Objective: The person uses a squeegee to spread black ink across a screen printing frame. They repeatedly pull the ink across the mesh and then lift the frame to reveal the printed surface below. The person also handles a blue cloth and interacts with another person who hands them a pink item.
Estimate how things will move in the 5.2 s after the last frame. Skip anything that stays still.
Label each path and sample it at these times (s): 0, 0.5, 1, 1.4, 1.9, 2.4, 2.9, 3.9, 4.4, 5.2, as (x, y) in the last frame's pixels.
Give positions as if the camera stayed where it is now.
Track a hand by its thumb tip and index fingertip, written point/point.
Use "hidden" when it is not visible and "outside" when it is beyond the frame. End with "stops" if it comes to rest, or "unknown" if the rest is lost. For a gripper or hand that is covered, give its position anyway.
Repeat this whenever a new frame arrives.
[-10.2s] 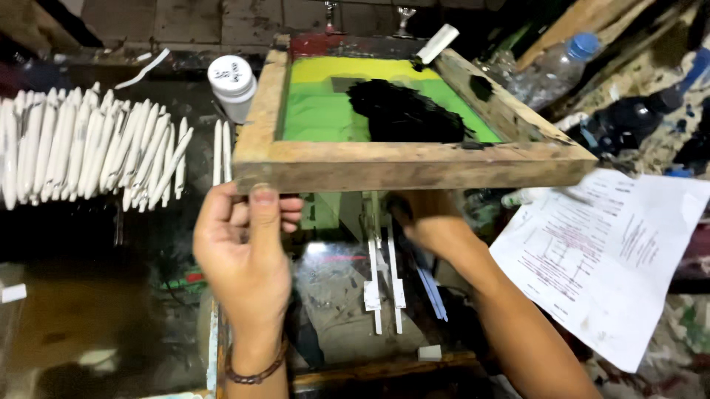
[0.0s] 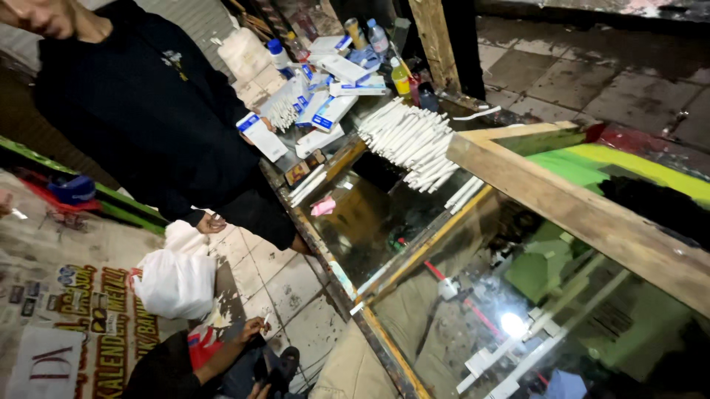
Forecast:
wooden screen printing frame with green mesh: hidden hidden (633, 199) (605, 193) (553, 186) (542, 163) (533, 162) (532, 160) (520, 159) (562, 166)
blue cloth: (566, 386) (566, 386) (566, 386) (566, 386) (524, 368) (553, 338) (527, 344) (529, 329) (531, 324) (523, 371)

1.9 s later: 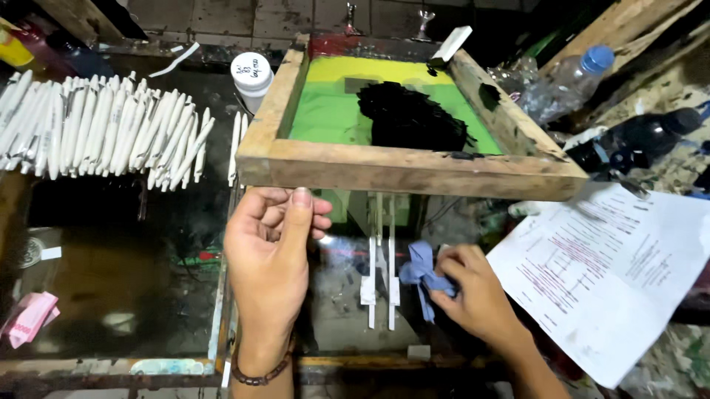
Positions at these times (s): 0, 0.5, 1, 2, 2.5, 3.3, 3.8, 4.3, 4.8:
wooden screen printing frame with green mesh: (394, 114) (381, 93) (374, 96) (369, 94) (358, 98) (396, 88) (381, 77) (442, 41) (392, 96)
blue cloth: (425, 277) (424, 239) (412, 258) (394, 244) (386, 239) (432, 281) (432, 281) hidden hidden
printed white paper sheet: (605, 272) (605, 272) (605, 272) (605, 272) (605, 272) (605, 272) (582, 279) (450, 276) (388, 267)
left hand: (303, 191)/(302, 206) (297, 161)/(304, 177) (302, 164)/(300, 178) (301, 163)/(299, 177) (297, 159)/(295, 174) (311, 169)/(293, 159) (551, 327)/(540, 349) (358, 250)/(356, 250) (318, 243)/(308, 234)
right hand: (434, 289)/(442, 279) (420, 233)/(421, 220) (394, 201)/(385, 183) (401, 213)/(379, 196) (399, 241)/(384, 226) (550, 151)/(584, 110) (561, 115)/(589, 95) (589, 78)/(612, 65) (547, 163)/(577, 135)

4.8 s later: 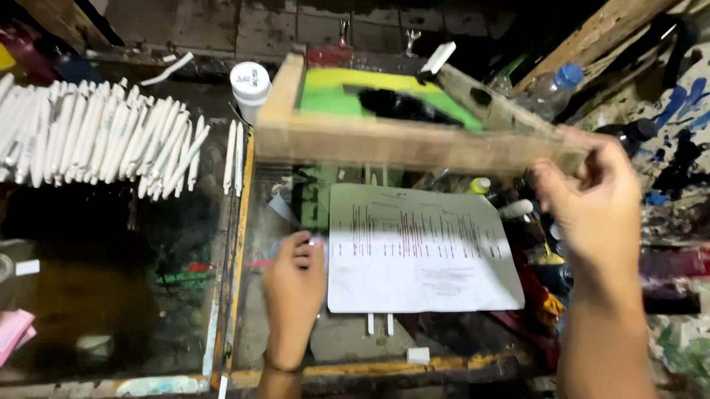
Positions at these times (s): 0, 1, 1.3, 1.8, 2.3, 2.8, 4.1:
wooden screen printing frame with green mesh: (394, 105) (368, 173) (364, 168) (359, 167) (356, 157) (389, 124) (356, 168)
small white squeegee: (438, 59) (421, 89) (394, 196) (381, 205) (444, 216) (537, 133) (394, 224)
printed white paper sheet: (422, 250) (422, 250) (422, 250) (422, 250) (422, 250) (423, 253) (396, 283)
left hand: (320, 245)/(309, 237) (289, 270)/(281, 260) (285, 267)/(288, 258) (271, 272)/(291, 276) (272, 265)/(277, 261) (334, 250)/(313, 236) (291, 268)/(302, 272)
right hand: (534, 163)/(557, 139) (421, 90)/(424, 92) (398, 202)/(388, 194) (386, 212)/(381, 202) (451, 220)/(451, 212) (533, 136)/(548, 132) (396, 236)/(397, 216)

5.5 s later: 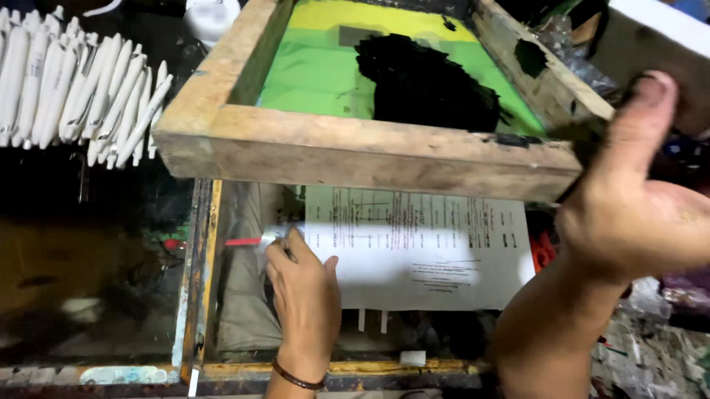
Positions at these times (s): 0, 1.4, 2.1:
wooden screen printing frame with green mesh: hidden (372, 121) (353, 139)
small white squeegee: hidden (547, 175) (389, 217)
printed white paper sheet: (419, 244) (586, 288) (586, 288)
left hand: (333, 261)/(292, 231) (298, 274)/(286, 257) (295, 269)/(296, 258)

